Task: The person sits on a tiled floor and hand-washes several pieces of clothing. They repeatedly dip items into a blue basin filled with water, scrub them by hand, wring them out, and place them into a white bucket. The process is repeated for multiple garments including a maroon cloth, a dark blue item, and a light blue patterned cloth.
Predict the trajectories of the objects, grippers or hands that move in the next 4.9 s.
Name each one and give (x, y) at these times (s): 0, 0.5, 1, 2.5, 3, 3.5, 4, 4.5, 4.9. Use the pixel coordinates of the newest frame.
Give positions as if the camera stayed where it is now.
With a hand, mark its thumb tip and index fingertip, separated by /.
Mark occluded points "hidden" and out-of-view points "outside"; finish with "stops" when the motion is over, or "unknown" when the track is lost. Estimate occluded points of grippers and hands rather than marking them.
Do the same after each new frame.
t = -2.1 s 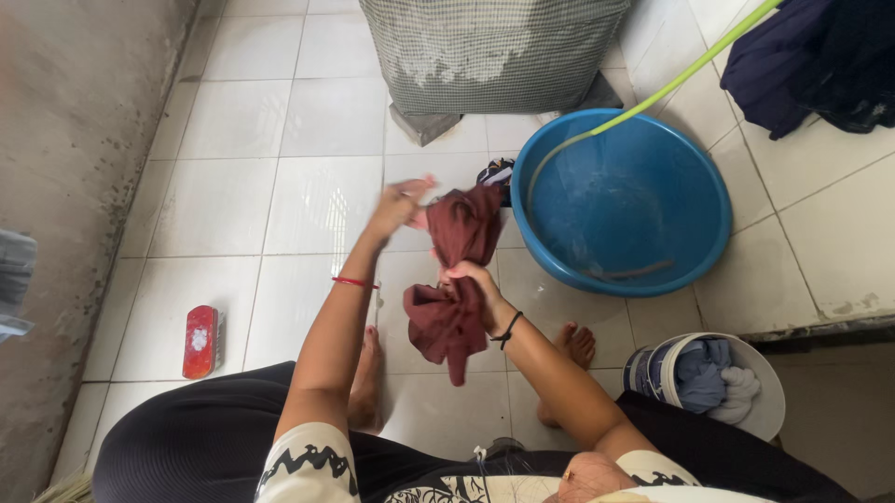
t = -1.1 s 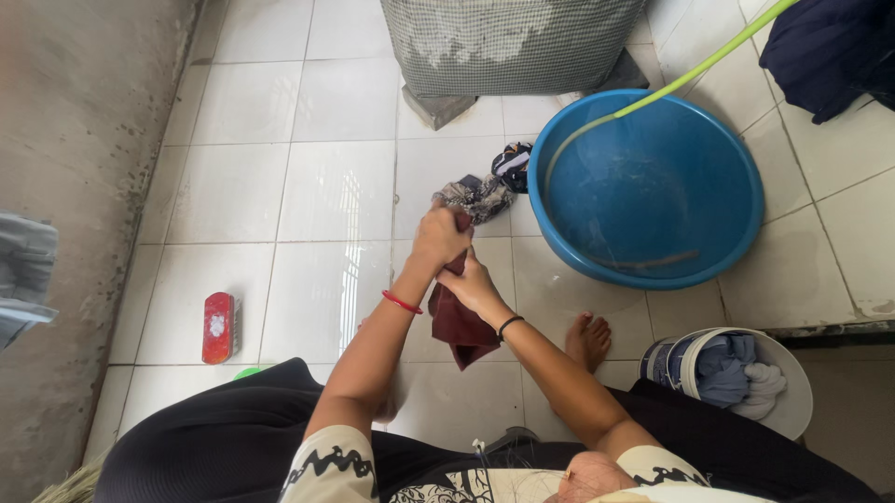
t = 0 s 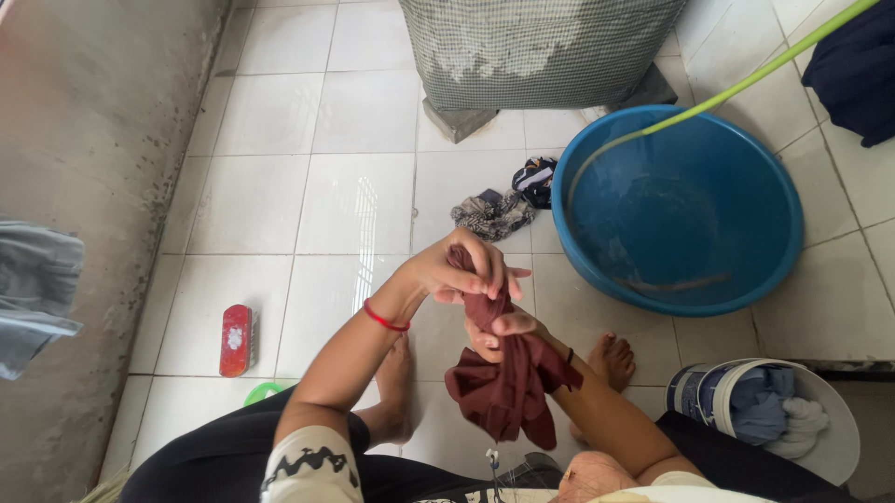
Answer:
maroon cloth: (509, 349) (457, 300) (430, 293) (481, 255) (471, 289) (465, 288) (499, 292) (509, 292) (500, 276)
left hand: (480, 287)/(478, 289) (482, 221)/(485, 214) (530, 264)/(538, 261) (500, 215)/(504, 204) (495, 200)/(501, 187) (555, 348)/(577, 371) (546, 371)/(557, 401) (520, 364)/(520, 376) (449, 257)/(449, 247)
right hand: (494, 324)/(465, 333) (449, 270)/(463, 253) (484, 260)/(428, 250) (452, 336)/(436, 313) (494, 233)/(463, 216) (472, 262)/(419, 264) (534, 243)/(495, 224) (545, 262)/(517, 238) (524, 281)/(561, 247)

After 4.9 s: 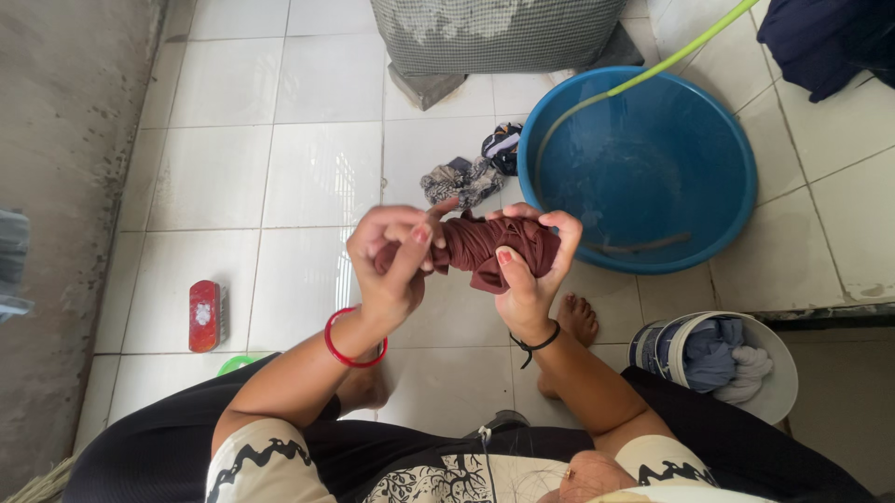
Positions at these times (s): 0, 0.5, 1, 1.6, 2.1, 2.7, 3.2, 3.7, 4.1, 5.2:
maroon cloth: (478, 247) (488, 273) (448, 275) hidden hidden hidden (507, 255) outside (753, 347) (737, 372)
left hand: (424, 230)/(423, 219) (429, 196)/(437, 186) (477, 223)/(482, 224) (489, 282)/(498, 289) (489, 270)/(495, 272) (494, 255)/(497, 256) (514, 230)/(521, 230) (603, 214)/(603, 209) (589, 182)/(587, 181) (498, 173)/(507, 181)
right hand: (504, 251)/(540, 215) (497, 292)/(567, 267) (431, 319)/(436, 325) (426, 340)/(426, 337) (430, 317)/(434, 313) (428, 305)/(438, 302) (474, 295)/(473, 290) (871, 302)/outside (707, 356)/(724, 340) unknown

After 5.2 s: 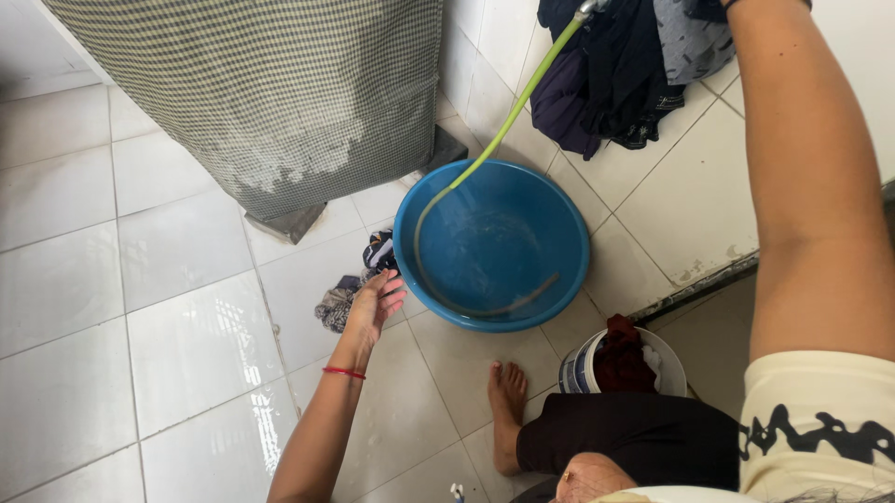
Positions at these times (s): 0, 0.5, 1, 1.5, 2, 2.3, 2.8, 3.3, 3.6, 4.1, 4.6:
navy patterned cloth: hidden hidden (384, 149) (331, 288) (349, 332) (365, 359) (379, 398) (358, 362) (360, 371) (335, 371) (375, 358)
left hand: (385, 270)/(396, 274) (381, 228)/(389, 225) (425, 188)/(317, 113) (319, 300)/(267, 232) (329, 312)/(302, 280) (333, 308)/(332, 273) (325, 352)/(352, 305) (369, 323)/(372, 309) (363, 314)/(359, 300) (406, 385)/(423, 379) (430, 399)/(408, 403)

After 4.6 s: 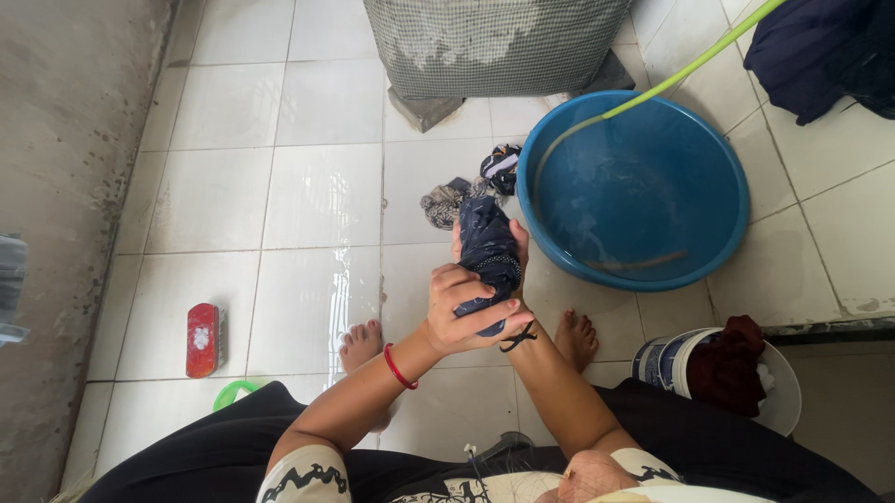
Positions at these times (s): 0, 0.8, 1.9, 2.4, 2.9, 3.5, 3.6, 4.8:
navy patterned cloth: (488, 260) (498, 258) (466, 310) (471, 281) (467, 269) (516, 294) (520, 300) (510, 292)
left hand: (534, 317)/(517, 311) (447, 212)/(457, 218) (506, 283)/(490, 292) (491, 208)/(487, 227) (551, 361)/(523, 343) (525, 387)/(514, 374) (524, 393)/(513, 380) (459, 235)/(458, 259)
right hand: (516, 218)/(461, 218) (518, 258)/(556, 229) (442, 376)/(437, 373) (531, 249)/(531, 210) (470, 265)/(430, 248) (578, 271)/(496, 229) (583, 273)/(501, 240) (523, 309)/(563, 277)

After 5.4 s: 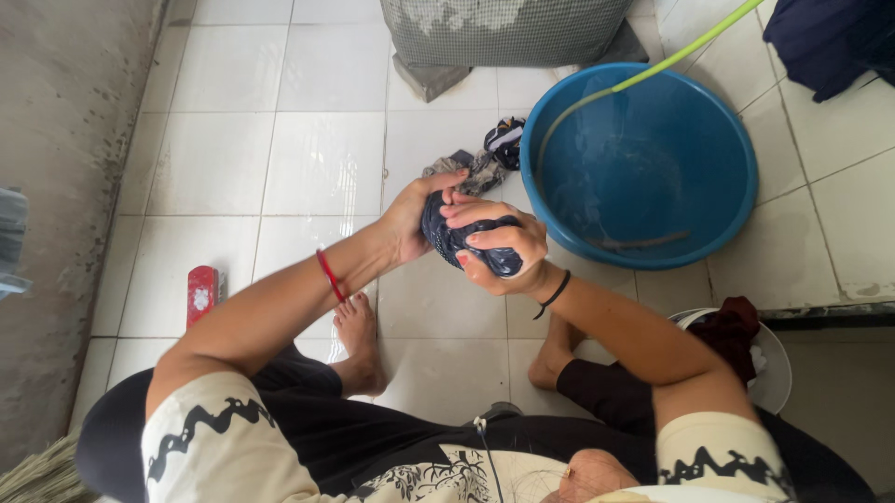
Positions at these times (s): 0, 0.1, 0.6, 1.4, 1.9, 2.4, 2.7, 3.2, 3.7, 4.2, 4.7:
navy patterned cloth: (466, 238) (465, 242) (456, 244) (464, 261) (466, 280) (468, 284) (459, 262) (473, 235) (487, 255) (473, 258) (488, 263)
left hand: (462, 171)/(446, 193) (472, 178)/(452, 196) (500, 209)/(471, 216) (493, 250)/(476, 252) (491, 266)/(479, 273) (491, 268)/(481, 279) (491, 237)/(480, 246) (484, 142)/(481, 182) (520, 186)/(507, 210) (536, 368)/(505, 333) (505, 297)/(475, 279)
right hand: (461, 250)/(477, 238) (455, 258)/(468, 248) (437, 292)/(444, 286) (424, 322)/(428, 314) (431, 328)/(434, 325) (437, 326)/(437, 328) (426, 322)/(435, 315) (534, 187)/(519, 146) (536, 224)/(469, 215) (504, 267)/(462, 255) (492, 222)/(483, 216)

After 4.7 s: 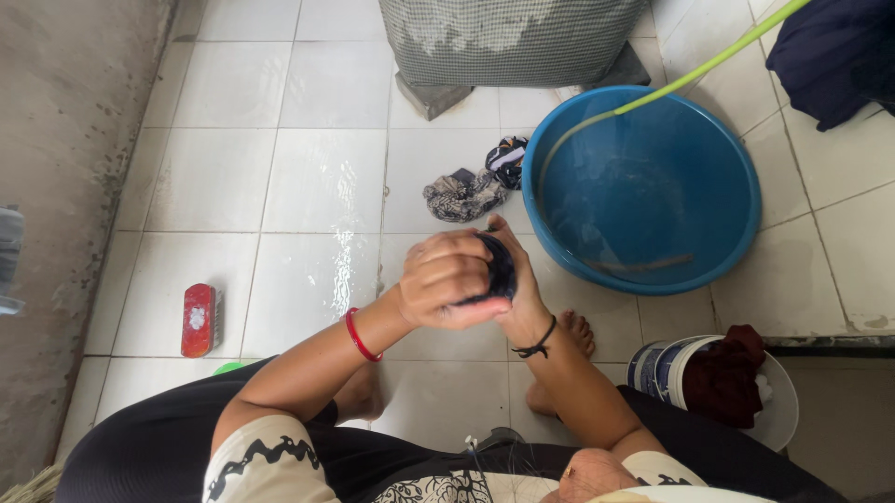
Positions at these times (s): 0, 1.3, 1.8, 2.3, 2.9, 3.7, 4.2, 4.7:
navy patterned cloth: (495, 271) (489, 268) (476, 293) (449, 313) (456, 347) (473, 309) (764, 382) (734, 369)
left hand: (514, 305)/(485, 287) (466, 279)/(463, 274) (428, 218)/(453, 258) (473, 257)/(495, 255) (473, 345)/(486, 354) (501, 296)/(504, 303) (635, 264)/(626, 262) (597, 279)/(606, 270)
right hand: (498, 231)/(490, 225) (543, 270)/(528, 225) (489, 329)/(525, 309) (440, 363)/(449, 351) (415, 425)/(398, 413) (448, 380)/(440, 365) (768, 330)/(795, 321) (746, 374)/(739, 382)

